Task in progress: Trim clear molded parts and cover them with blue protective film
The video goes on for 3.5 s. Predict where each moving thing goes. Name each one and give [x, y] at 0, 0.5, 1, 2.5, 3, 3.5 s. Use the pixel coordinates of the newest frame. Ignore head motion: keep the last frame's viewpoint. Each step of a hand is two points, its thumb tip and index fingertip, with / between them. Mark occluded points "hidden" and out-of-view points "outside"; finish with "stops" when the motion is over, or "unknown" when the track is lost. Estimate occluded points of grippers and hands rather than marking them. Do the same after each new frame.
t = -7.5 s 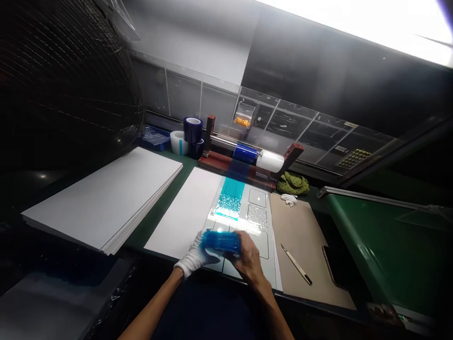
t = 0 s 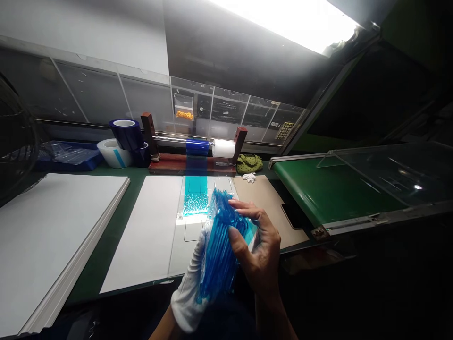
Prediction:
stack of blue film-covered parts: [222, 247] [226, 250] [228, 251] [203, 226] [206, 236] [206, 238]
right hand: [230, 231]/[235, 215] [230, 229]/[238, 216] [228, 224]/[239, 209] [209, 237]/[208, 215] [216, 244]/[210, 232] [220, 244]/[209, 235]

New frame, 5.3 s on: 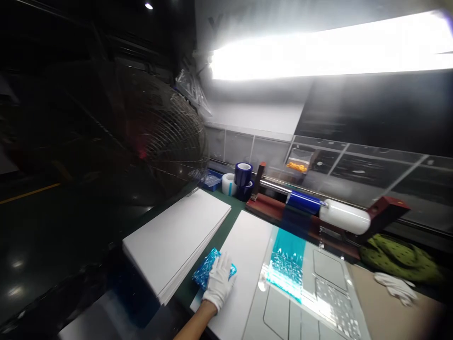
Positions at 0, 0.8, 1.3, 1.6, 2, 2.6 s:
clear protective film strip: [333, 288] [333, 288] [333, 288] [333, 279] [333, 280] outside
left hand: [235, 272]/[232, 255] outside outside/[347, 309] outside/[345, 302] [341, 309]/[347, 302] outside

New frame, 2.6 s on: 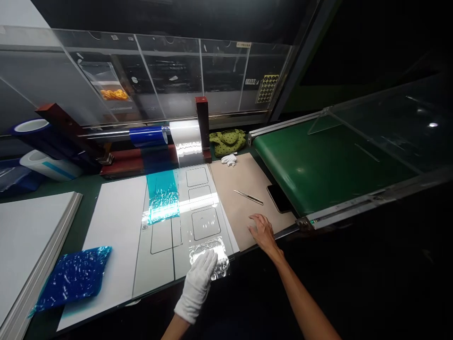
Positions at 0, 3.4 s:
clear protective film strip: [204, 217] [182, 261]

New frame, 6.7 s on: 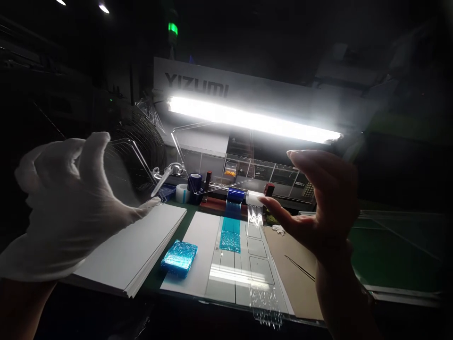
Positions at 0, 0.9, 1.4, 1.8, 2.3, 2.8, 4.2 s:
clear molded plate: [131, 173] [185, 191] [214, 208] [214, 239] [239, 242] [263, 245] [263, 260]
clear molded plate with sprue: [216, 161] [246, 189] [258, 216] [248, 248] [268, 253] [283, 261] [276, 243]
right hand: [265, 196]/[285, 161] [264, 212]/[279, 169] [257, 238]/[266, 188] [252, 282]/[255, 210] [273, 268]/[270, 216] [297, 272]/[286, 224] [295, 256]/[296, 257]

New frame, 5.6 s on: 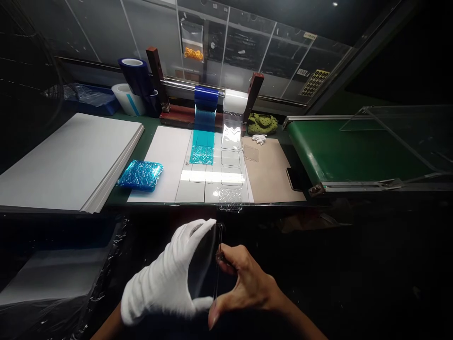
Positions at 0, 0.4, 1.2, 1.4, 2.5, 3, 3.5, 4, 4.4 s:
cream utility knife: [224, 260] [227, 255] [269, 192] [272, 182] stops
clear molded plate: [207, 264] [210, 254] [205, 220] [213, 217] [230, 176] stops
clear molded plate with sprue: [251, 153] [251, 153] [251, 153] [251, 153] [251, 153] [251, 153] [248, 151] [258, 163] [228, 216]
left hand: [214, 303]/[212, 224] [215, 283]/[214, 216] [190, 202]/[223, 212] [193, 194]/[233, 208] [205, 190]/[227, 199] [199, 192]/[225, 198] [205, 185]/[225, 186] [236, 199]/[216, 182] [226, 223]/[208, 185]
right hand: outside/[222, 275] [209, 316]/[236, 272] [264, 186]/[258, 182] [255, 179]/[255, 169] [232, 181]/[232, 160] [230, 179]/[229, 159] [242, 143]/[242, 143] [267, 152]/[264, 155] [246, 188]/[239, 192]

